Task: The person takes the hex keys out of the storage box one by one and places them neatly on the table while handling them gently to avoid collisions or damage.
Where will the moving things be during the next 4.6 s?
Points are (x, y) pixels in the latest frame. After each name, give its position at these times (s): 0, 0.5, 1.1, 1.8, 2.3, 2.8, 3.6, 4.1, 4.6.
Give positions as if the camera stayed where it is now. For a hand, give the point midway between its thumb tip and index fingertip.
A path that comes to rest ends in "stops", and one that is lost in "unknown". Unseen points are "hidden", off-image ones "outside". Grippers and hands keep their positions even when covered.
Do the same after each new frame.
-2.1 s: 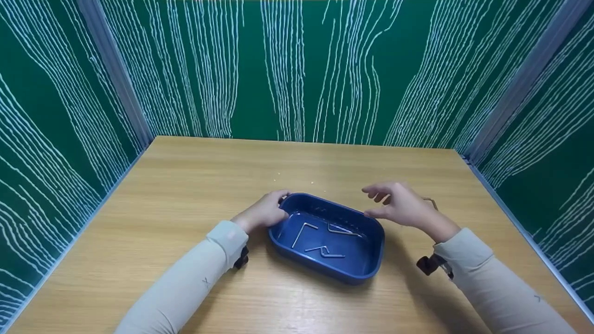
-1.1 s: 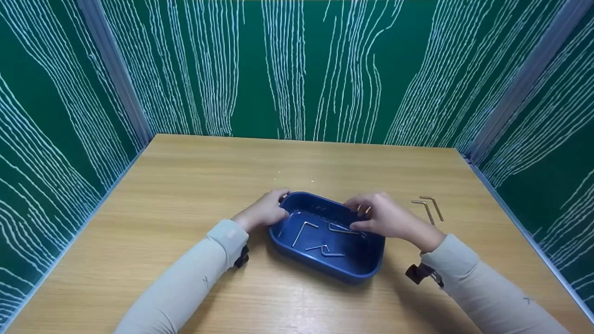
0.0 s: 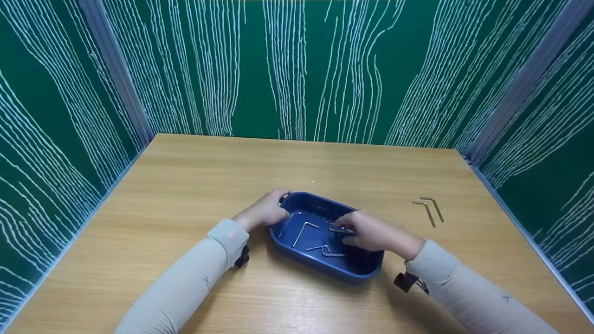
L-shaped metal hex key: (340, 230) (336, 232) (332, 236) (333, 240) (333, 243) (336, 242) (335, 236) (331, 224) (336, 215)
right hand: (350, 232) (344, 236) (341, 234) (349, 242) (350, 243) (352, 242) (352, 240) (352, 228) (357, 219)

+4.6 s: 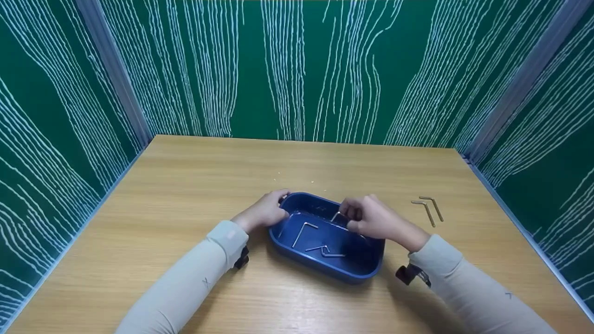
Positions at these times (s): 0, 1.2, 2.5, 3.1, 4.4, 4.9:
L-shaped metal hex key: (337, 214) (357, 201) (376, 190) (387, 188) (407, 188) (411, 189)
right hand: (358, 218) (374, 206) (392, 197) (402, 193) (418, 191) (423, 193)

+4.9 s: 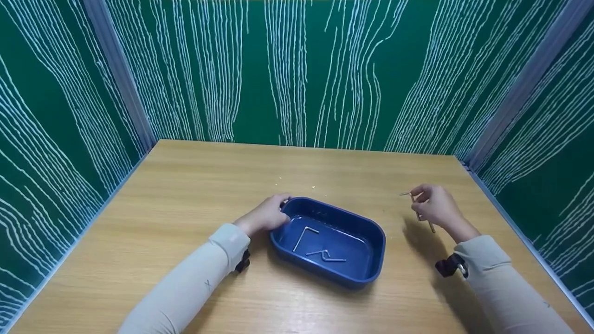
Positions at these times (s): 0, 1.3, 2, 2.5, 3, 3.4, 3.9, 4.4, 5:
L-shaped metal hex key: (410, 195) (415, 212) (415, 214) (415, 214) (421, 221) stops
right hand: (423, 199) (432, 215) (434, 223) (432, 212) (426, 204) (418, 200) (406, 196) (396, 194) (386, 195)

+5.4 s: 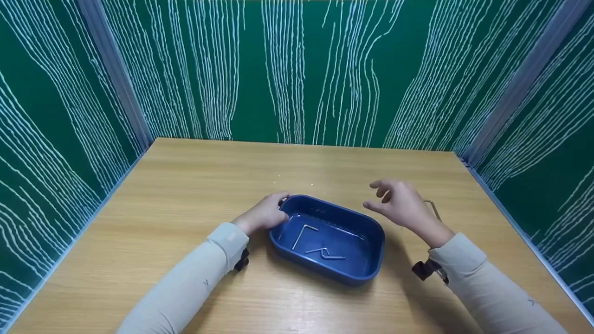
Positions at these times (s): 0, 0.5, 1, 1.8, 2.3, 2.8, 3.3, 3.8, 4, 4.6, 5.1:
L-shaped metal hex key: (302, 233) (302, 233) (302, 233) (302, 233) (302, 233) (302, 233) (302, 233) (302, 233) (302, 233) (298, 239) (306, 245)
right hand: (379, 194) (372, 197) (365, 200) (351, 211) (341, 220) (331, 228) (326, 235) (321, 238) (319, 239) (316, 242) (318, 248)

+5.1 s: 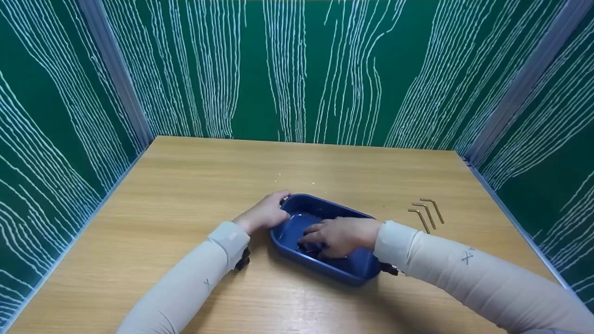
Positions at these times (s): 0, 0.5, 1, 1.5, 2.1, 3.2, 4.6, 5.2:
L-shaped metal hex key: (307, 244) (320, 244) (327, 243) (331, 244) (337, 246) (336, 235) (334, 213) (352, 200)
right hand: (320, 247) (334, 243) (346, 242) (354, 243) (356, 241) (351, 232) (350, 216) (361, 199)

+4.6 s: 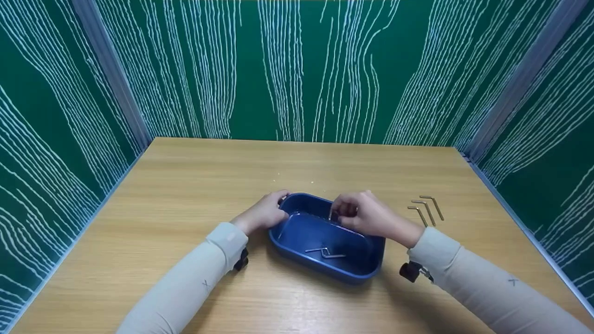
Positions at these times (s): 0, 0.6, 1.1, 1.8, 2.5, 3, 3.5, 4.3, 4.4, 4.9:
L-shaped metal hex key: (332, 212) (350, 199) (359, 190) (373, 184) (385, 188) (394, 193) (401, 198) (407, 211) (408, 212) (410, 215)
right hand: (349, 214) (360, 198) (369, 190) (382, 183) (395, 186) (403, 191) (410, 198) (420, 212) (421, 214) (426, 221)

